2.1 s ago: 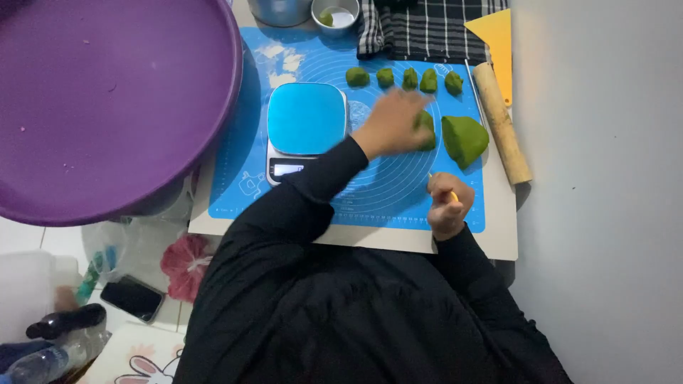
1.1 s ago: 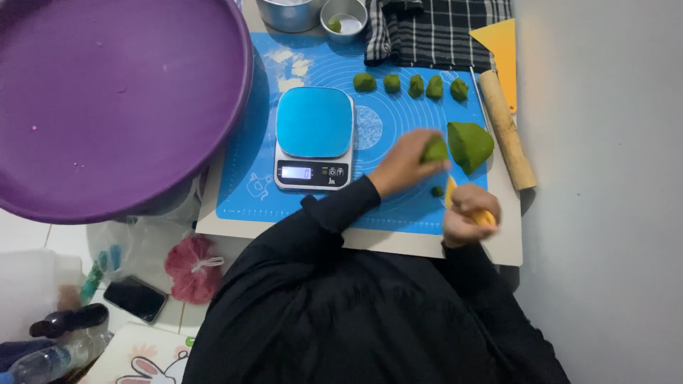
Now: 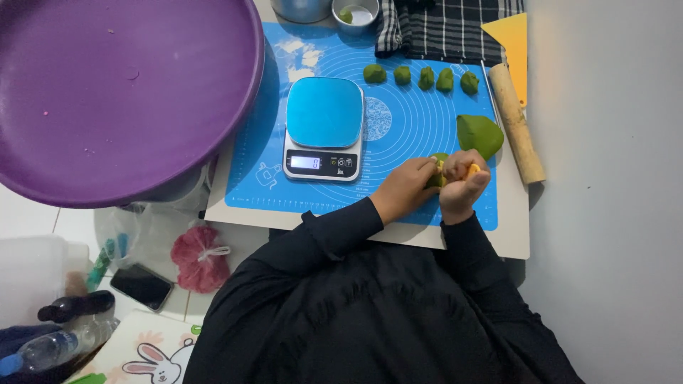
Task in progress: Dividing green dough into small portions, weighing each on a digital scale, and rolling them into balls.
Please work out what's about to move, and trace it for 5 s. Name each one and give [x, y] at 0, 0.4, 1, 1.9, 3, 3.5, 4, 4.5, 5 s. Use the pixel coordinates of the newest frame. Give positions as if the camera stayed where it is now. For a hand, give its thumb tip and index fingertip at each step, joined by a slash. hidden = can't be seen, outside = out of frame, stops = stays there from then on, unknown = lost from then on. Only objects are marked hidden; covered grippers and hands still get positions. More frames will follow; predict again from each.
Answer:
yellow plastic dough scraper: [461, 169] [460, 162] [459, 163] [458, 163] [453, 158] [449, 152] [448, 145] [449, 151] [454, 164]
green dough chunk: [438, 171] [437, 170] [431, 181] [426, 172] [424, 170] [423, 171] [419, 173] stops
left hand: [437, 186]/[432, 173] [439, 186]/[434, 171] [435, 191]/[433, 173] [437, 186]/[430, 163] [428, 178]/[428, 160] [426, 179]/[425, 164] [427, 183]/[424, 158] [414, 185]/[417, 165] [409, 187]/[416, 157]
right hand: [491, 176]/[460, 177] [489, 157]/[460, 169] [460, 133]/[448, 160] [511, 132]/[472, 152] [498, 149]/[460, 159] [470, 139]/[443, 162] [463, 136]/[439, 156] [483, 136]/[449, 154] [505, 155]/[464, 161]

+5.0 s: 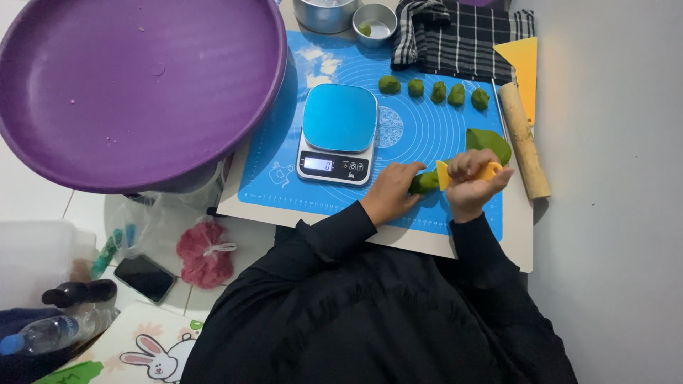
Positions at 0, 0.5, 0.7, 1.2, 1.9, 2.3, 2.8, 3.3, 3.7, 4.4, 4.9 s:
yellow plastic dough scraper: [463, 174] [447, 179] [445, 178] [441, 174] [434, 164] [444, 169] [436, 174] stops
small green dough ball: hidden hidden hidden hidden [412, 185] [413, 182] [344, 116] stops
left hand: [417, 195]/[426, 166] [417, 192]/[420, 167] [416, 193]/[417, 173] [412, 193]/[413, 181] [415, 194]/[411, 176] [418, 189]/[415, 178] [353, 117]/[345, 112] [348, 109]/[340, 97] [297, 104]/[305, 104] stops
right hand: [513, 168]/[473, 173] [495, 182]/[453, 184] [489, 174]/[449, 181] [474, 168]/[441, 179] [446, 158]/[428, 176] [477, 147]/[447, 168] stops

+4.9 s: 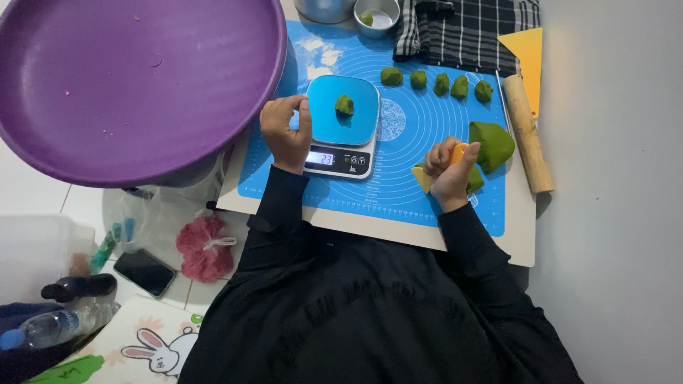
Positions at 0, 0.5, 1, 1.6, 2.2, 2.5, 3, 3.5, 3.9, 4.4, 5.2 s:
yellow plastic dough scraper: [438, 170] [438, 170] [438, 170] [438, 168] [460, 170] [474, 174] [467, 170] [451, 172] [451, 160] [441, 170] [440, 170]
left hand: [301, 99]/[309, 101] [301, 99]/[309, 101] [300, 99]/[310, 101] [290, 101]/[305, 98] [415, 158]/[426, 144] [424, 181]/[443, 162] [435, 176]/[435, 173] [428, 183]/[420, 183] [421, 179]/[417, 181] [363, 117]/[366, 112] [351, 106]/[348, 102]
right hand: [481, 142]/[446, 162] [482, 143]/[445, 162] [482, 143]/[445, 162] [482, 143]/[445, 162] [513, 163]/[474, 169] [532, 169]/[493, 176] [523, 166]/[483, 171] [495, 157]/[457, 166] [470, 153]/[440, 167] [482, 148]/[448, 163] [479, 150]/[445, 164]

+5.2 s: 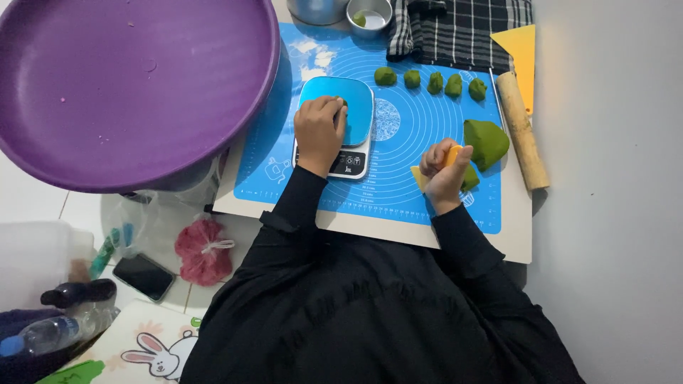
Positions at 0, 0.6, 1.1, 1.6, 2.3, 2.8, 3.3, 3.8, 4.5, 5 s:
yellow plastic dough scraper: [433, 169] [433, 169] [432, 170] [432, 168] [438, 170] [470, 181] [460, 182] stops
left hand: [343, 106]/[341, 103] [340, 111]/[337, 98] [336, 109]/[335, 99] [333, 109]/[334, 100] [354, 121]/[356, 120] [421, 177]/[435, 163] [375, 130]/[360, 107] [345, 110]/[333, 96] [325, 98]/[324, 103] [334, 96]/[336, 107]
right hand: [472, 147]/[438, 162] [475, 148]/[439, 163] [473, 147]/[438, 164] [473, 147]/[439, 164] [473, 162]/[440, 171] [522, 189]/[483, 185] [506, 188]/[468, 187] [491, 191]/[457, 190] stops

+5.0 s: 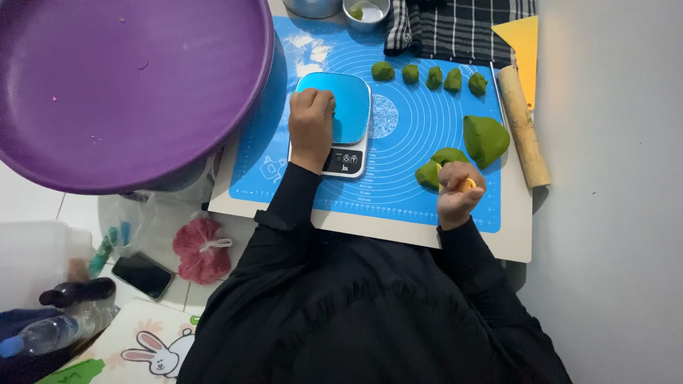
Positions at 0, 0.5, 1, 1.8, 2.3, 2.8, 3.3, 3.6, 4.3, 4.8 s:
yellow plastic dough scraper: [456, 180] [456, 181] [455, 181] [478, 182] [471, 182] [470, 183] [465, 183] stops
small green dough ball: [330, 107] [339, 109] [338, 113] [338, 113] [338, 113] [338, 113] [338, 113] [338, 113] [284, 88] [300, 109]
left hand: [327, 92]/[330, 104] [330, 97]/[330, 101] [322, 96]/[326, 97] [433, 176]/[437, 174] [435, 180]/[434, 173] [436, 176]/[431, 177] [413, 141]/[401, 119] [347, 117]/[334, 105] [273, 85]/[276, 72] [290, 93]/[301, 92]
right hand: [487, 191]/[453, 190] [486, 189]/[451, 189] [484, 191]/[450, 190] [530, 195]/[491, 186] [522, 192]/[483, 184] [519, 192]/[478, 184] [518, 191]/[478, 186] [512, 195]/[474, 185] stops

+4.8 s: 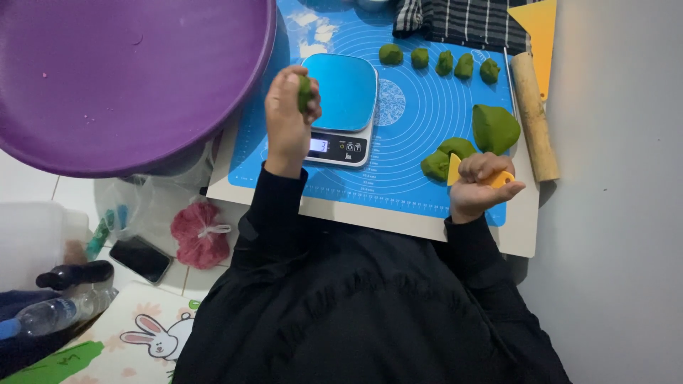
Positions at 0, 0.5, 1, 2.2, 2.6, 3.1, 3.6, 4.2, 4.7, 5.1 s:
small green dough ball: [304, 93] hidden hidden [334, 96] stops
left hand: [294, 75]/[306, 74] [353, 169]/[354, 151] [368, 164]/[351, 164] [339, 93]/[337, 71] [303, 79]/[309, 67] [284, 81]/[295, 74] [282, 83]/[294, 77] [271, 84]/[290, 80] [269, 87]/[292, 84] [278, 84]/[295, 83]
right hand: [522, 187]/[480, 178] [517, 181]/[475, 176] [513, 181]/[473, 176] [507, 182]/[469, 178] stops

